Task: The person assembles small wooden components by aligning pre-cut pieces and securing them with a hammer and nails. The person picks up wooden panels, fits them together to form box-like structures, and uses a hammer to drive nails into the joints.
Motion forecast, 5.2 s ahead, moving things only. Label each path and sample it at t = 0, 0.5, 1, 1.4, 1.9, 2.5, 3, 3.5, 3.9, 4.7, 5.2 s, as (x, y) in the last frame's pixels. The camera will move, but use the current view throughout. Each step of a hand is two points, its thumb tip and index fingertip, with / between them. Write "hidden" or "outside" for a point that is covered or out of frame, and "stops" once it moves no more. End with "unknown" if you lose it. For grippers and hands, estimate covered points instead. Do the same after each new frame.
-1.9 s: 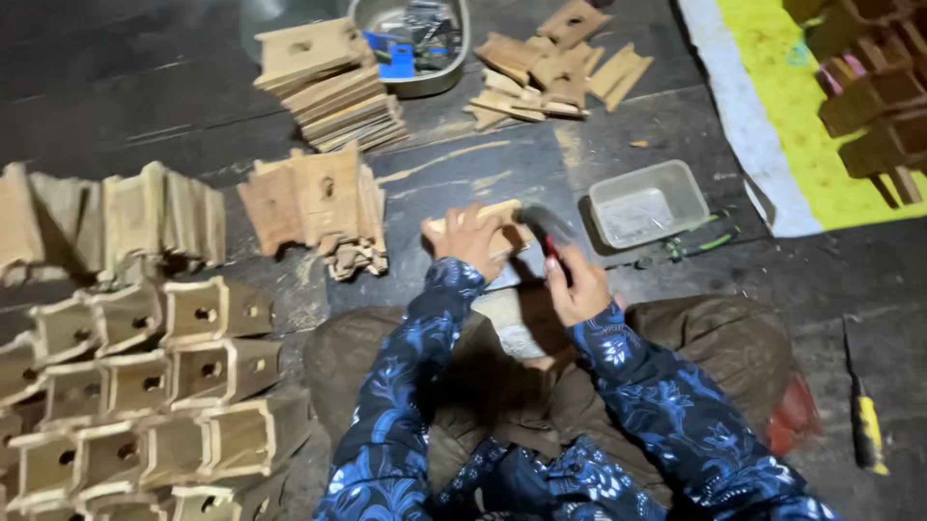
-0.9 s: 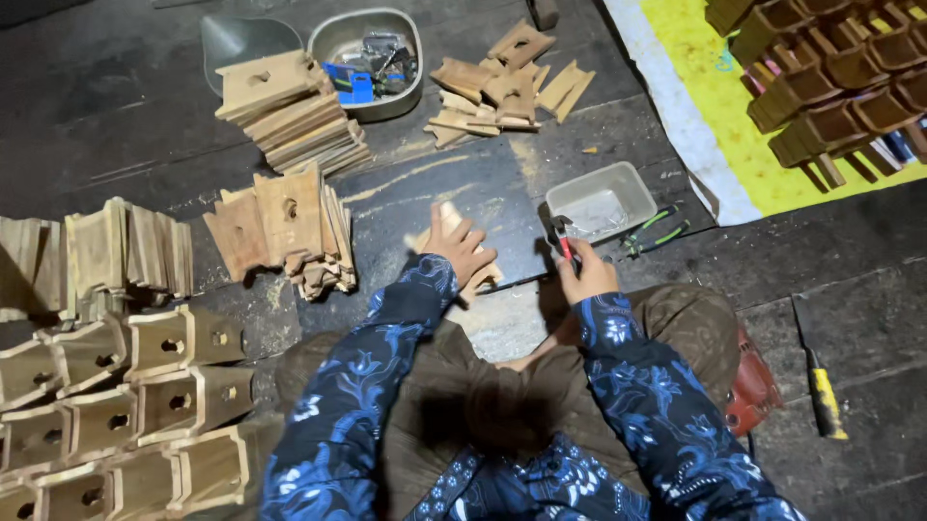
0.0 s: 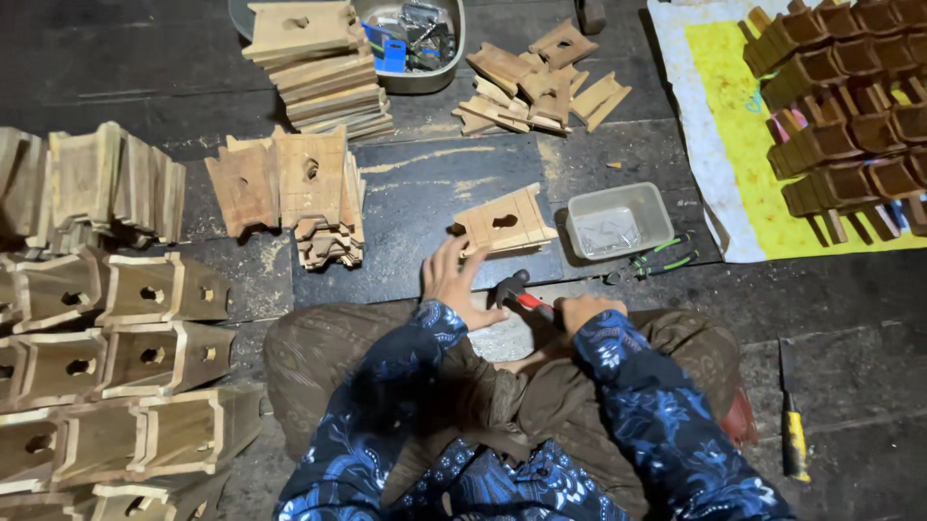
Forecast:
claw hammer with red and black handle: (527, 300) (540, 325) (525, 307) stops
left hand: (504, 316)/(489, 250) (484, 259)/(466, 243) (471, 250)/(467, 239) (455, 240)/(455, 222) (469, 205)/(469, 205) (490, 189)/(477, 187) (486, 184)/(476, 184) (481, 183)/(477, 190) (486, 183)/(480, 191) (483, 181)/(477, 190) (449, 223)/(448, 233)
right hand: (563, 334)/(570, 316) (550, 315)/(558, 292) (541, 240)/(540, 227) (524, 251)/(526, 238) (515, 252)/(527, 252) (510, 251)/(524, 244) (501, 252)/(505, 247) (500, 251)/(508, 246) (580, 227)/(587, 228) (598, 232)/(596, 230) (601, 202)/(604, 205)

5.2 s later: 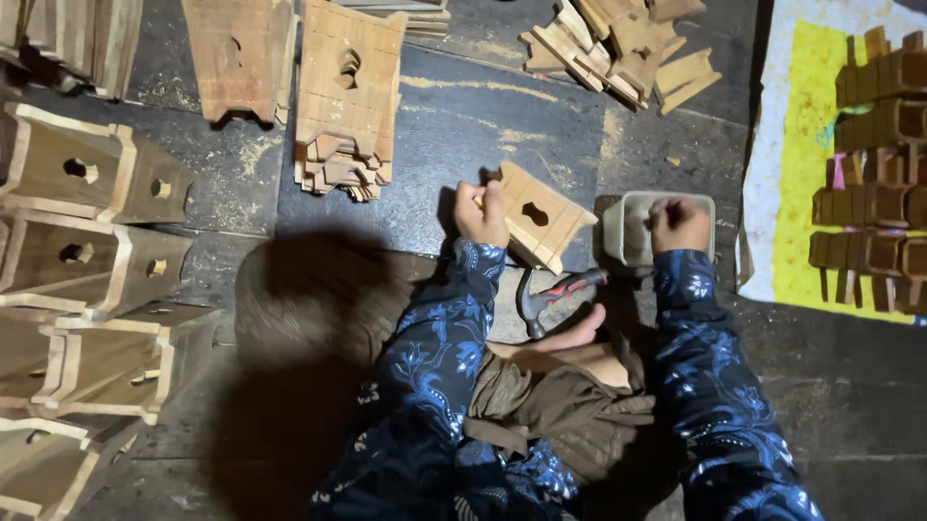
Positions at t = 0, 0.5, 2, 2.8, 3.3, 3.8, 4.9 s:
claw hammer with red and black handle: (555, 294) hidden hidden hidden hidden (553, 298) (622, 302)
left hand: (493, 183)/(487, 194) (483, 195)/(481, 209) (491, 195)/(484, 202) (509, 203)/(488, 198) (521, 205)/(483, 196) stops
right hand: (657, 207)/(658, 210) (559, 248)/(560, 253) (550, 269)/(561, 271) (551, 266)/(556, 275) (548, 268)/(558, 274) (573, 313)/(568, 284) (624, 340)/(632, 294)

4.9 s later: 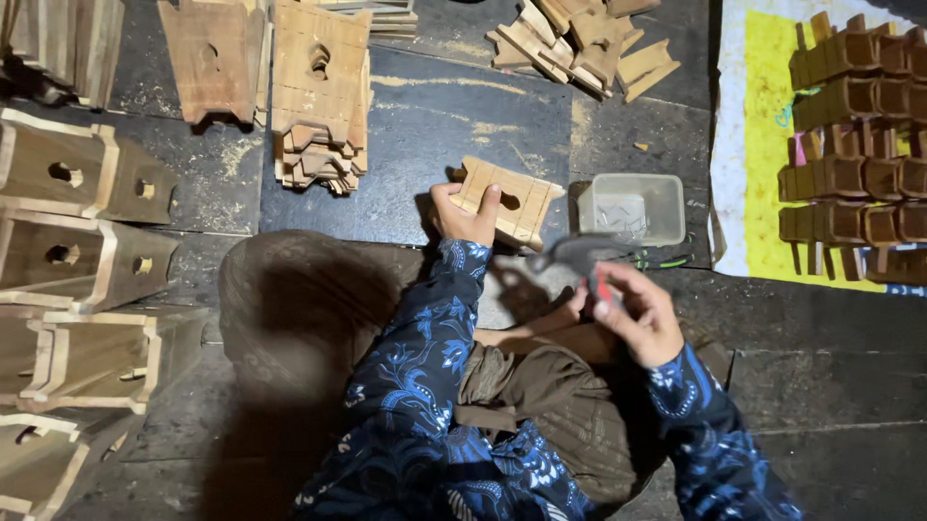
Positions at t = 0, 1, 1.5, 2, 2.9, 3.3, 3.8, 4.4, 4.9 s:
claw hammer with red and black handle: (594, 275) (576, 242) (583, 246) (564, 227) (578, 232) (586, 251) (572, 245) (556, 254) (608, 260)
right hand: (595, 309)/(600, 265) (575, 267)/(580, 245) (571, 267)/(585, 243) (530, 247)/(554, 241) (557, 253)/(575, 238) (574, 278)/(588, 246) (573, 275)/(579, 250) (550, 279)/(559, 253) (583, 283)/(595, 257)

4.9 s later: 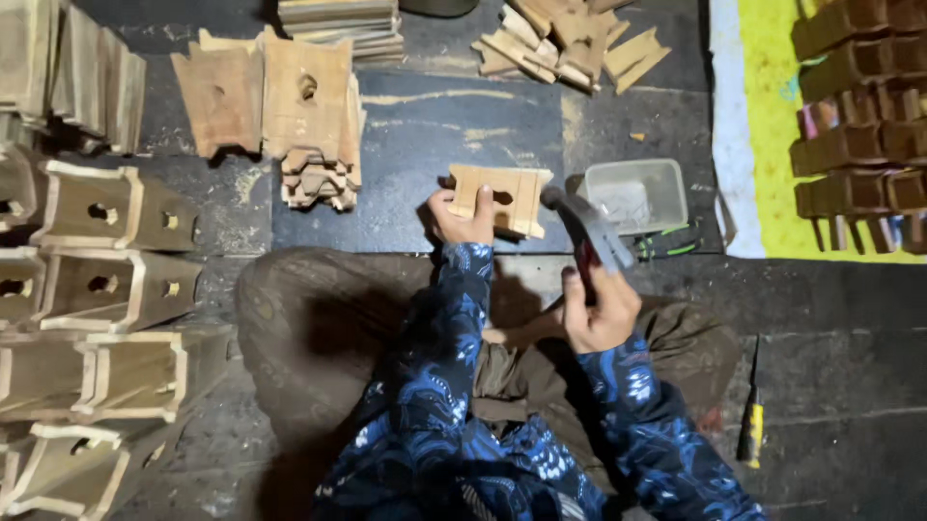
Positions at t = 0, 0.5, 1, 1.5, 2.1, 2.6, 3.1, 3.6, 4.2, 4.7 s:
tapered wooden box with keyhole cutouts: (500, 198) (497, 195) (505, 197) (530, 209) (480, 216) (462, 217) (462, 207) (460, 201) stops
claw hammer with red and black handle: (589, 249) (554, 244) (645, 248) (549, 270) (534, 287) stops
green and black pliers: (658, 245) (658, 245) (658, 245) (658, 245) (658, 245) (658, 245) (652, 249) (692, 238) (530, 224) (526, 220)
left hand: (485, 189)/(452, 192) (485, 186)/(451, 190) (526, 244)/(514, 159) (526, 273)/(492, 165) (481, 265)/(462, 180) (473, 255)/(455, 182) (479, 241)/(449, 173) (481, 230)/(437, 175) (481, 220)/(429, 175) (475, 217)/(425, 174)
right hand: (568, 273)/(577, 247) (547, 266)/(555, 250) (623, 272)/(656, 239) (553, 287)/(557, 259) (556, 312)/(558, 279) (566, 285)/(568, 275) (666, 269)/(666, 237) (715, 298)/(717, 257) (555, 252)/(562, 249) (539, 239)/(549, 240)

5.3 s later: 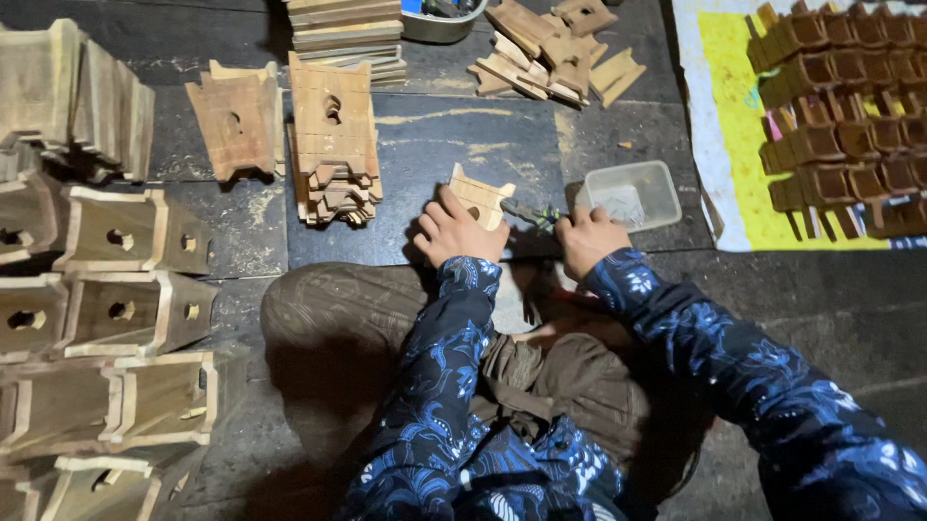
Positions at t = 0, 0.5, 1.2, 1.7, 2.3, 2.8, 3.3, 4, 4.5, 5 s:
tapered wooden box with keyhole cutouts: (475, 205) (472, 206) (479, 205) (480, 203) (485, 202) (466, 214) (474, 198) (476, 194) (480, 187) (477, 185)
green and black pliers: (540, 219) (540, 235) (542, 229) (553, 215) (565, 205) (698, 261) (710, 278) hidden hidden hidden
clear plastic nail tub: (632, 197) (632, 197) (632, 197) (632, 197) (632, 197) (645, 218) (639, 204) stops
left hand: (495, 227)/(441, 188) (498, 230)/(442, 188) (500, 228)/(449, 183) (500, 230)/(452, 181) (501, 232)/(464, 175) (470, 263)/(397, 231) (461, 238)/(442, 241) (453, 237)/(437, 236) (463, 221)/(446, 205) (459, 210)/(418, 191)
right hand: (567, 243)/(570, 232) (556, 269)/(556, 259) (564, 262)/(567, 254) (569, 228)/(578, 228) (568, 252)/(563, 232) (700, 285)/(705, 264) (713, 306)/(722, 282) (652, 220)/(657, 205) (606, 219)/(608, 210) (598, 209)/(594, 205)

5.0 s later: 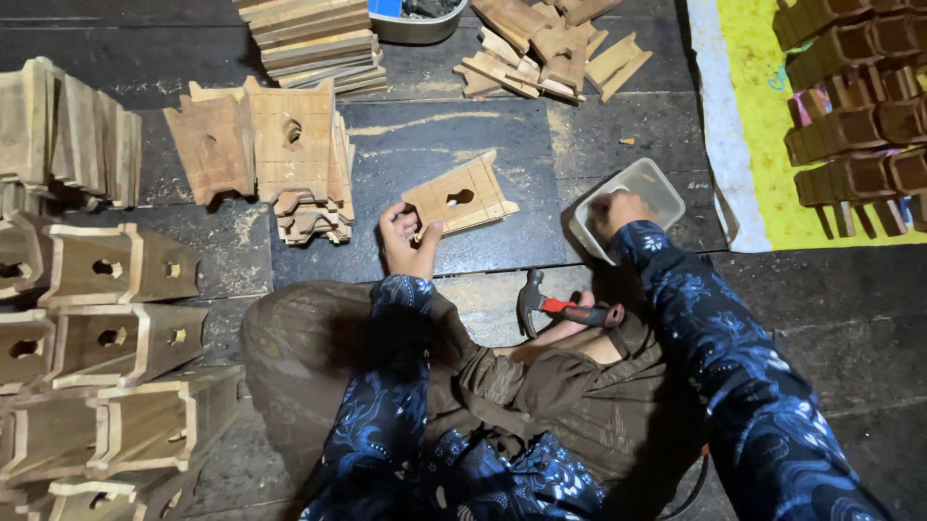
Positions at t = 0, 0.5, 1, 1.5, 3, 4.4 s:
left hand: (439, 226)/(398, 207) (449, 234)/(401, 205) (447, 235)/(425, 227) (443, 237)/(423, 234) (456, 231)/(427, 200) (439, 219)/(392, 200)
right hand: (596, 213)/(593, 209) (619, 244)/(624, 232) (630, 207)/(628, 203) (629, 208)/(632, 203) (510, 204)/(502, 193) (490, 212)/(496, 184)

